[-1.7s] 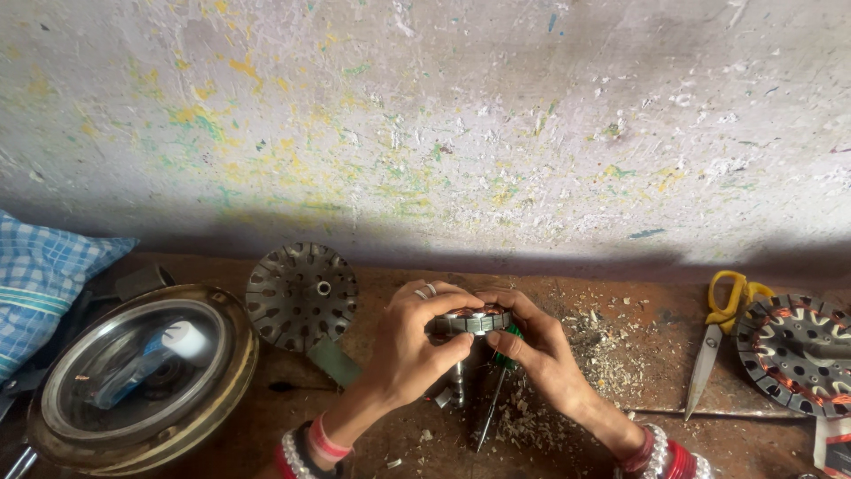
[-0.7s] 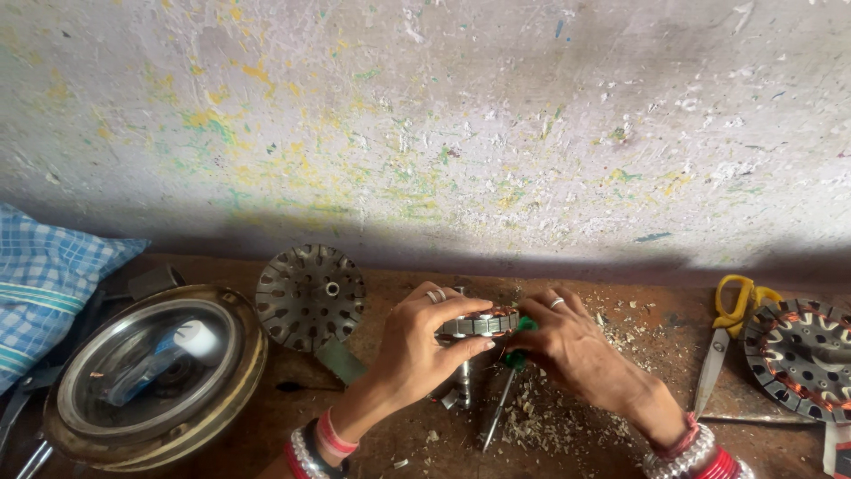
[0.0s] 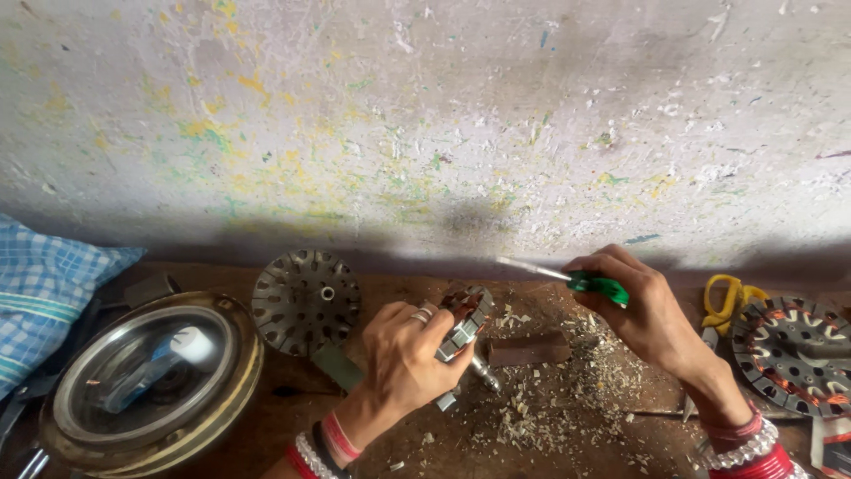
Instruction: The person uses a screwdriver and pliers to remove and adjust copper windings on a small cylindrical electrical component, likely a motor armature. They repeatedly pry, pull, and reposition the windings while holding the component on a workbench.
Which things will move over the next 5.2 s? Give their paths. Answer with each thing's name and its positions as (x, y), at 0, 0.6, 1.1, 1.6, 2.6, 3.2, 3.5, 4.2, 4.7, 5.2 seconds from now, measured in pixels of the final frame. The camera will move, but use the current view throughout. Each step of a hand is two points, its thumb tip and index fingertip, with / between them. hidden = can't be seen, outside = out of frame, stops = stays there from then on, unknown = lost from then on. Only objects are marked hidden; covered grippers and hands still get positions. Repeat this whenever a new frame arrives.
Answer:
green-handled screwdriver: (569, 278) (557, 308) (556, 303) (545, 323) (522, 338) (559, 284) (591, 277) (534, 319) (510, 334) (512, 335)
left hand: (466, 335)/(448, 331) (471, 376)/(476, 288) (474, 362)/(470, 289) (474, 382)/(486, 292) (481, 359)/(473, 287) (487, 351)/(463, 285) stops
right hand: (580, 301)/(571, 271) (572, 323)/(559, 308) (563, 320)/(554, 316) (553, 335)/(546, 338) (534, 347)/(519, 347) (574, 303)/(570, 302) (609, 290)/(606, 300) (537, 336)/(538, 352) (515, 340)/(511, 339) (519, 339)/(531, 364)

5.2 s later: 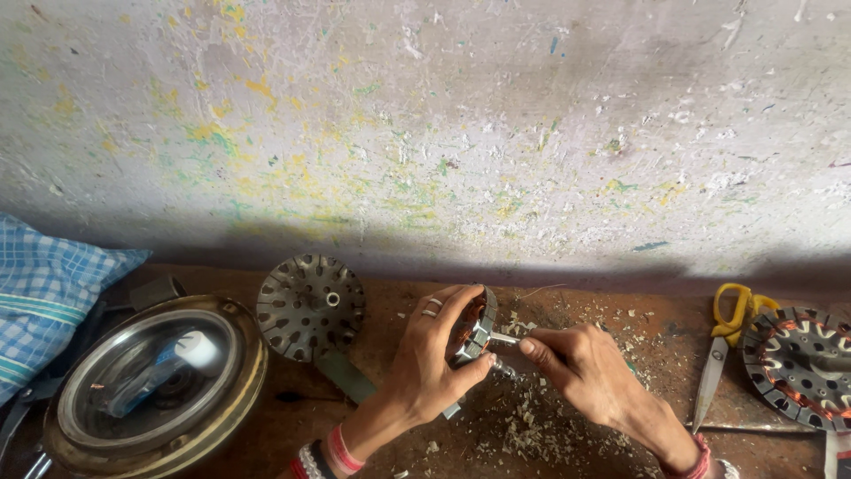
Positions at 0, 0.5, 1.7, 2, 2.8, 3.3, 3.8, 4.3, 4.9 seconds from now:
left hand: (491, 362)/(473, 289) (488, 371)/(475, 285) (464, 367)/(474, 287) (465, 368)/(474, 285) (469, 382)/(471, 288) (473, 376)/(474, 287) (474, 375)/(473, 286) (475, 377)/(473, 286) (488, 382)/(474, 289)
right hand: (526, 346)/(538, 371) (523, 349)/(525, 355) (524, 351)/(529, 365) (508, 351)/(536, 389) (522, 349)/(533, 362) (519, 358)/(523, 367) (519, 352)/(532, 368) (523, 348)/(529, 369) (517, 354)/(532, 376)

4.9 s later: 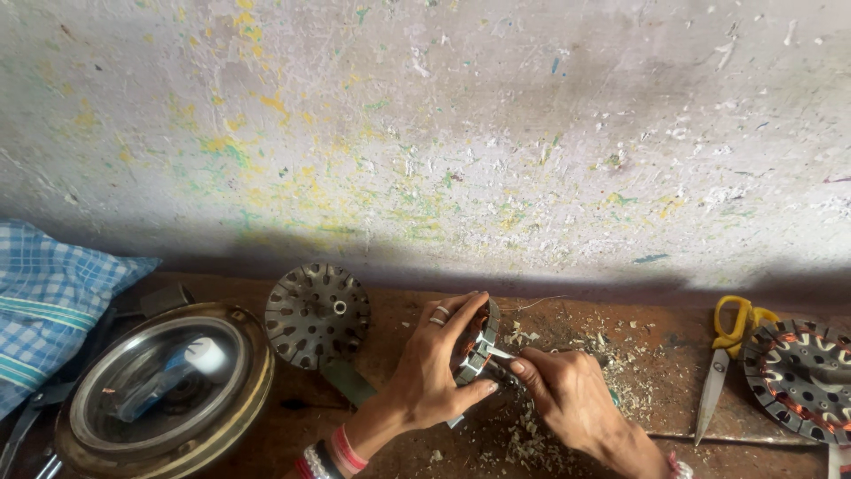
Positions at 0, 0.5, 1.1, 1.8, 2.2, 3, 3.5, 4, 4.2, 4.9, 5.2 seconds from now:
left hand: (488, 388)/(474, 298) (477, 383)/(475, 297) (477, 384)/(475, 297) (467, 376)/(478, 296) (464, 377)/(480, 298) (463, 372)/(476, 299) (468, 384)/(476, 298) stops

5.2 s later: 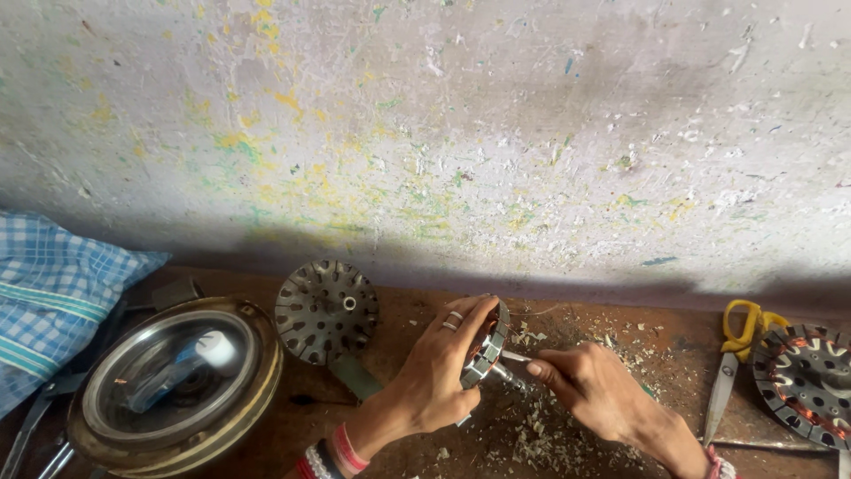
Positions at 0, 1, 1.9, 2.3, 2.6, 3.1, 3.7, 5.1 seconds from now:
left hand: (470, 383)/(486, 296) (472, 379)/(486, 295) (469, 378)/(483, 296) (473, 386)/(484, 297) (473, 385)/(484, 295) (473, 384)/(482, 296) (468, 380)/(483, 296) (487, 389)/(485, 296)
right hand: (533, 365)/(547, 389) (530, 366)/(544, 371) (527, 364)/(537, 373) (526, 369)/(541, 378) (526, 367)/(544, 378) (527, 367)/(544, 379) (522, 366)/(533, 371) (525, 359)/(532, 378)

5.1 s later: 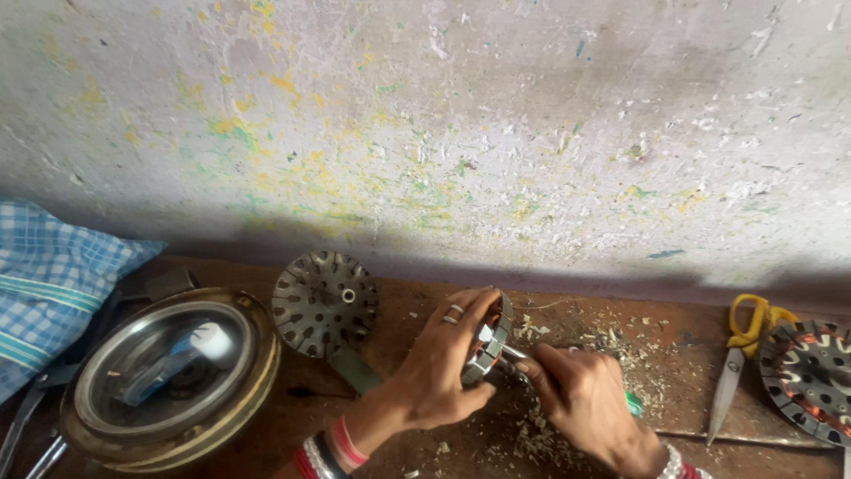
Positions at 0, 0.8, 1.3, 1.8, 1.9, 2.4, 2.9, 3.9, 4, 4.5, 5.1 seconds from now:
copper-wound motor armature: (488, 339) (494, 343) (493, 349) (479, 386) (479, 386) (479, 386) (471, 346) (490, 331) stops
green-handled screwdriver: (529, 359) (537, 364) (559, 364) (551, 364) (550, 364) (548, 363) (554, 350) (527, 350) (528, 351) (522, 357) (520, 356)
small white insulation piece: hidden hidden (471, 343) hidden hidden hidden (418, 341) stops
left hand: (491, 388)/(489, 292) (493, 344)/(479, 359) (462, 327)/(469, 351) (442, 321)/(430, 349) (439, 318)/(423, 348) (428, 328)/(413, 337) (533, 451)/(534, 392) (500, 358)/(493, 298) stops
right hand: (531, 356)/(538, 376) (538, 367)/(546, 376) (548, 354)/(548, 355) (540, 361)/(542, 358) (539, 363)/(542, 362) (543, 358)/(552, 370) (552, 350)/(553, 352) (539, 356)/(534, 359) (539, 356)/(535, 360) (532, 360)/(531, 373) (528, 364)/(522, 389)

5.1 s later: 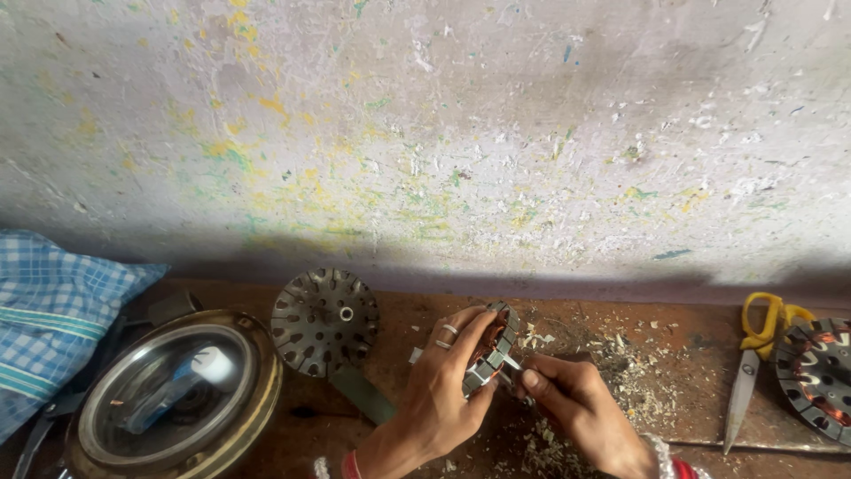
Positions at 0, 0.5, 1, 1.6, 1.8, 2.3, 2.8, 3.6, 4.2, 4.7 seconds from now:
left hand: (494, 376)/(486, 313) (479, 380)/(488, 312) (475, 378)/(485, 312) (486, 377)/(481, 310) (483, 373)/(482, 311) (475, 379)/(486, 314) (482, 375)/(481, 307) (481, 379)/(485, 312) (481, 384)/(483, 311) (480, 387)/(481, 313)
right hand: (528, 377)/(523, 402) (522, 378)/(520, 402) (516, 373)/(515, 399) (524, 370)/(526, 385) (520, 369)/(518, 376) (523, 375)/(520, 371) (523, 372)/(525, 373) (535, 375)/(546, 406) (534, 380)/(518, 384) (537, 378)/(536, 388)

